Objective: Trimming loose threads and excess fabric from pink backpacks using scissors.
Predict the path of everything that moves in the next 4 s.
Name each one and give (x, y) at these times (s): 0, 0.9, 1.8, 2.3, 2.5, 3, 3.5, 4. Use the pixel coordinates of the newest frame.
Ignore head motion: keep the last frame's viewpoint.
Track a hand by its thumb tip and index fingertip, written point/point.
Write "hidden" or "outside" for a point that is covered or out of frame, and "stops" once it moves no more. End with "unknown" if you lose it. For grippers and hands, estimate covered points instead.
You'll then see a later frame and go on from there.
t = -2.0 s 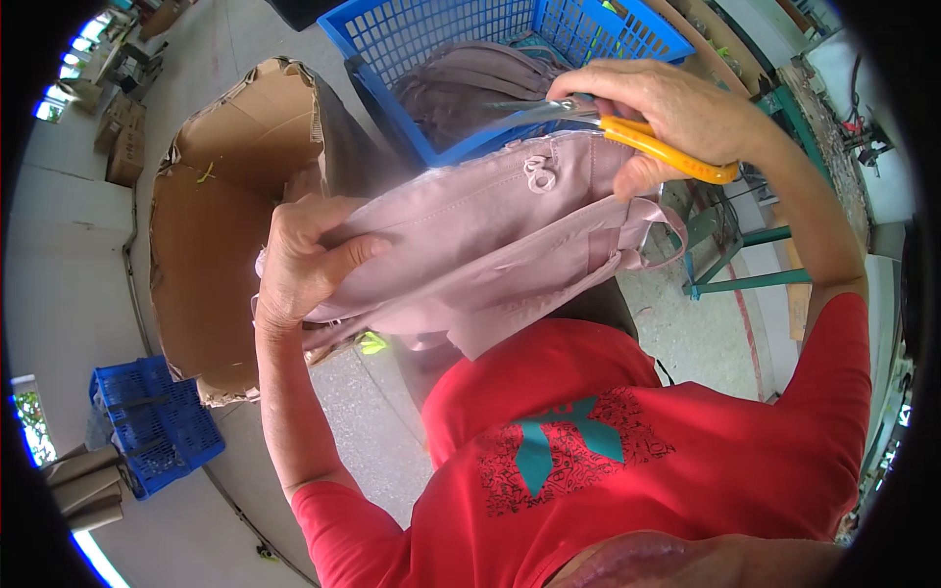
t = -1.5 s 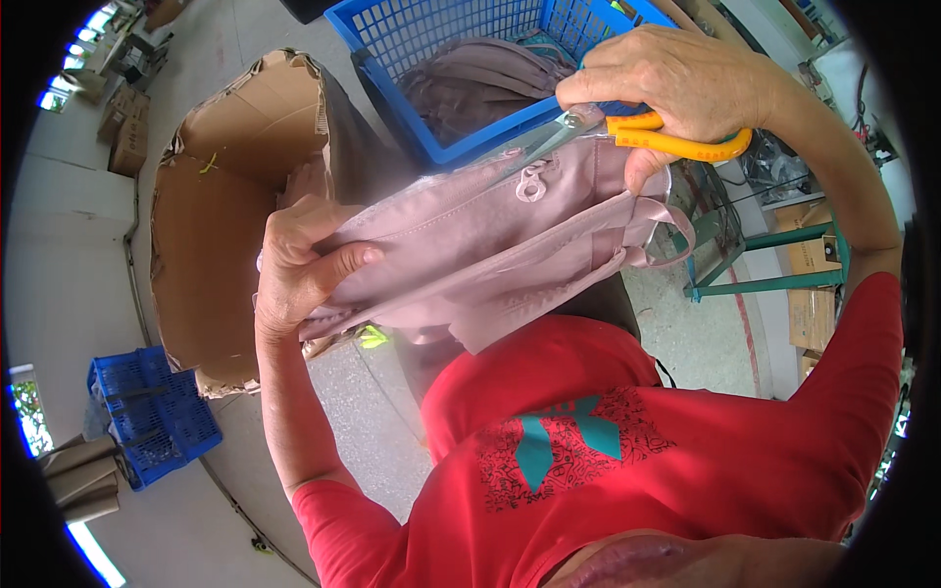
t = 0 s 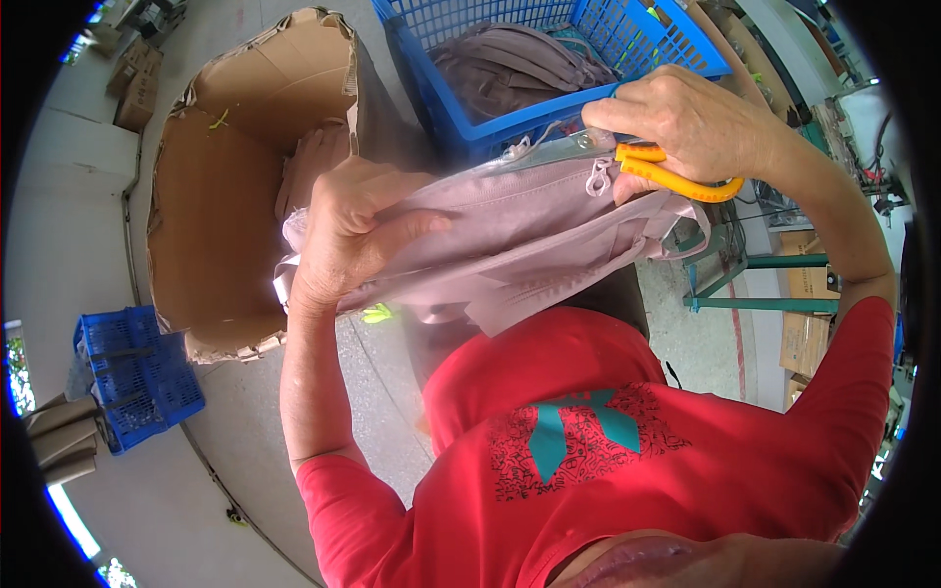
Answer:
scissors with yellow and teal handles: (615, 148) (598, 163) (572, 173) (547, 176) (535, 179) (518, 189) (510, 193) (498, 199)
left hand: (444, 230)/(434, 190) (359, 245)/(347, 218) (370, 248)/(357, 224) (378, 250)/(366, 223) (381, 252)/(369, 225) (382, 251)/(373, 224) (395, 254)/(382, 226) (401, 251)/(385, 226)
right hand: (622, 192)/(618, 131) (606, 217)/(584, 142) (578, 225)/(578, 157) (554, 223)/(559, 159) (550, 224)/(541, 159) (530, 238)/(525, 171) (519, 241)/(517, 177) (507, 248)/(506, 182)

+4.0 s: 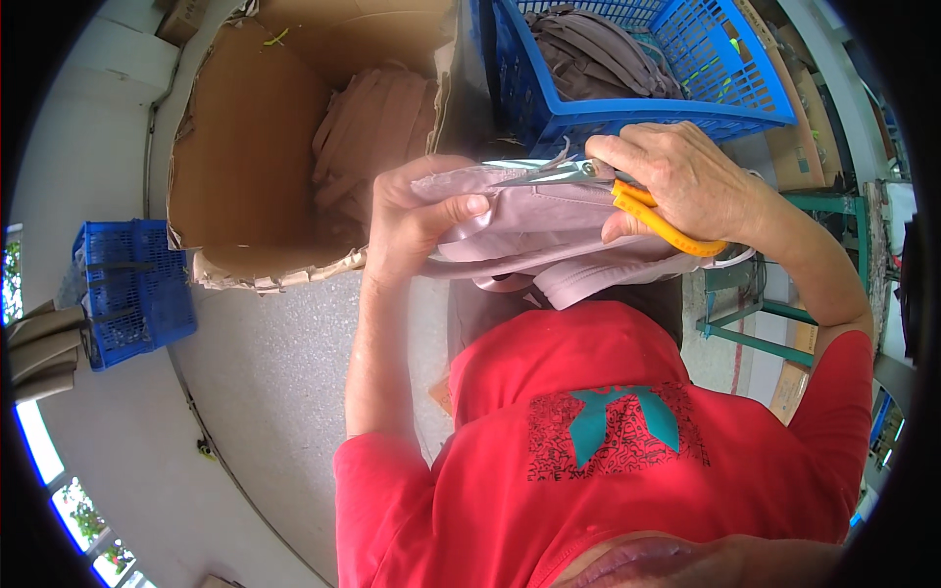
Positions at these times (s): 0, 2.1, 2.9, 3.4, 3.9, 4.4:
scissors with yellow and teal handles: (610, 181) hidden (722, 250) (689, 94) (726, 49) (739, 131)
pink backpack: (547, 232) (615, 56) stops
pink backpack: (372, 129) (372, 129) (387, 109) (289, 56) outside (865, 164)
left hand: (492, 206)/(476, 175) (369, 116)/(365, 116) (390, 160)/(384, 161) (236, 72)/(242, 47) (664, 188)/(636, 80) outside

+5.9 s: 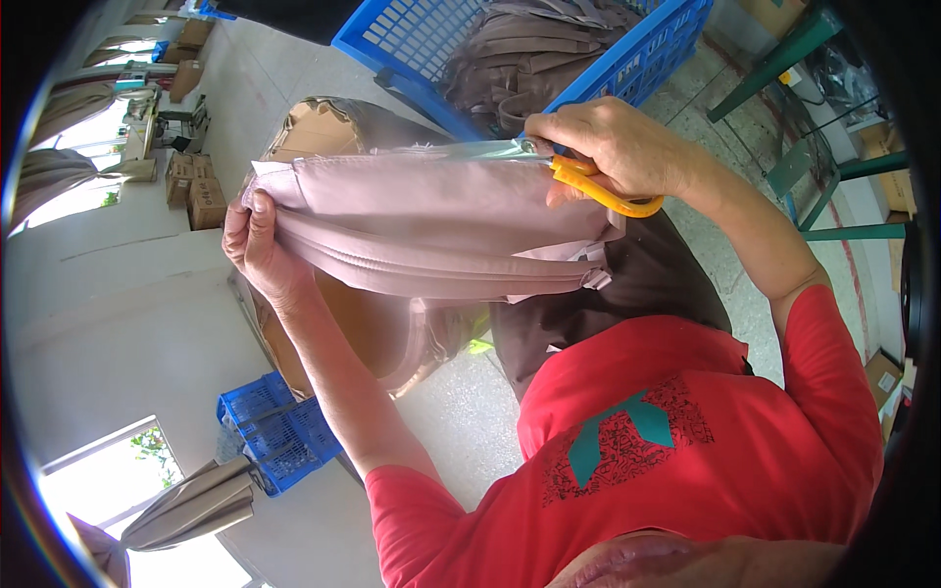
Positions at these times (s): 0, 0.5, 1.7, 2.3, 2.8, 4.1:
scissors with yellow and teal handles: (550, 156) (524, 161) (494, 164) (482, 147) (461, 154) (486, 132)
pink backpack: (438, 225) (425, 231) (421, 235) (422, 230) (427, 236) (439, 237)
left hand: (251, 198)/(261, 192) (247, 203)/(262, 203) (260, 208)/(267, 204) (281, 201)/(282, 187) (310, 201)/(298, 183) (345, 191)/(337, 199)
right hand: (552, 189)/(542, 145) (529, 213)/(510, 137) (491, 205)/(488, 146) (486, 217)/(460, 112) (463, 218)/(454, 134) (497, 190)/(492, 119)

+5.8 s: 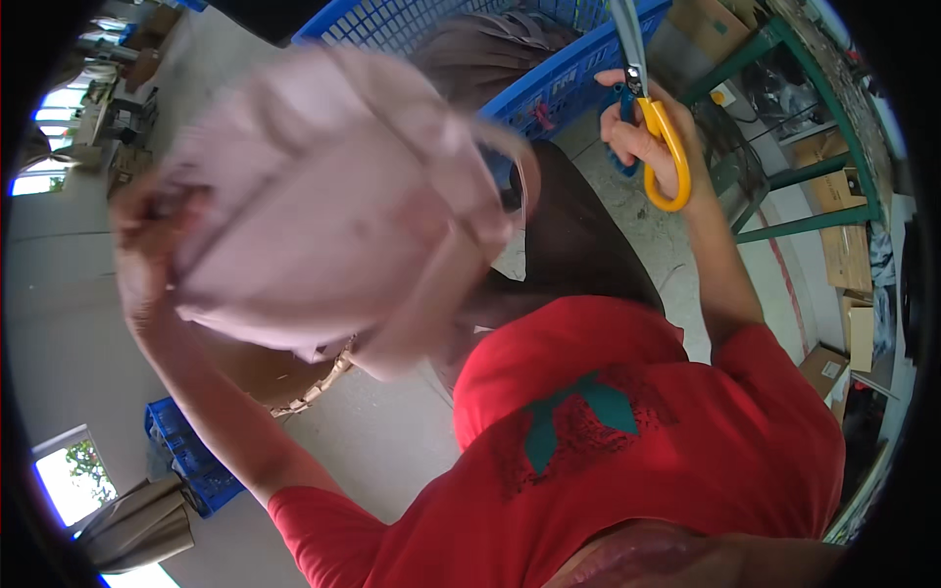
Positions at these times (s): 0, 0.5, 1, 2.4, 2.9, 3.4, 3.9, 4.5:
scissors with yellow and teal handles: (643, 100) (584, 167) (563, 178) (561, 177) (545, 175) (484, 171) (477, 178) (460, 180)
pink backpack: (346, 206) (427, 261) (422, 262) (423, 278) (422, 280) (413, 288) (407, 296) (401, 299)
left hand: (214, 187)/(204, 158) (391, 221)/(392, 197) (388, 221)/(390, 195) (387, 241)/(387, 209) (391, 249)/(386, 212) (390, 258)/(378, 229) (389, 258)/(371, 207) (353, 275)/(342, 202)
right hand: (613, 137)/(604, 81) (583, 229)/(568, 141) (559, 223)/(553, 159) (554, 222)/(545, 164) (552, 228)/(525, 169) (501, 215)/(462, 156) (502, 207)/(481, 163) (476, 214)/(467, 166)

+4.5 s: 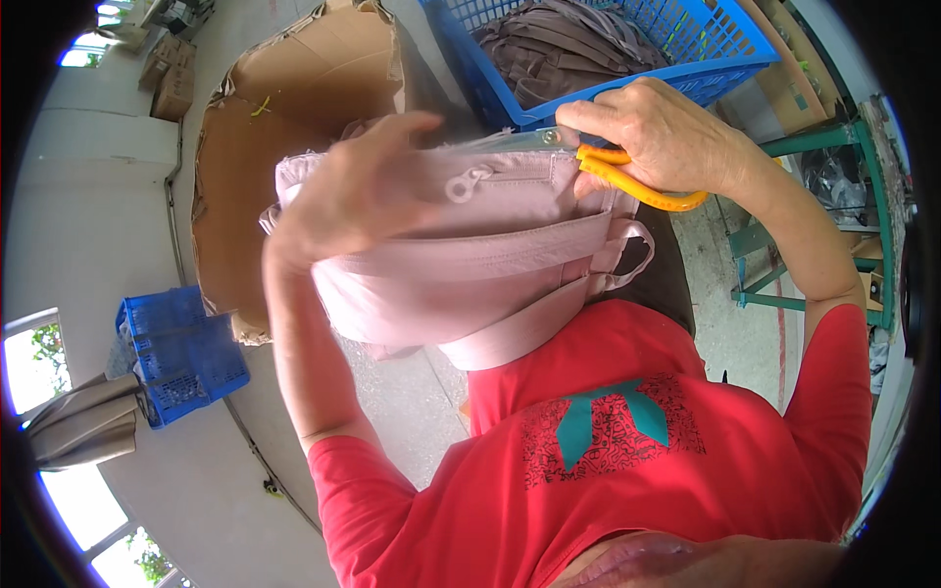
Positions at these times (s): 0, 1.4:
scissors with yellow and teal handles: (576, 147) (515, 166)
pink backpack: (470, 253) (436, 267)
left hand: (420, 211)/(432, 125) (327, 224)/(319, 207)
right hand: (583, 187)/(588, 136) (524, 219)/(523, 152)

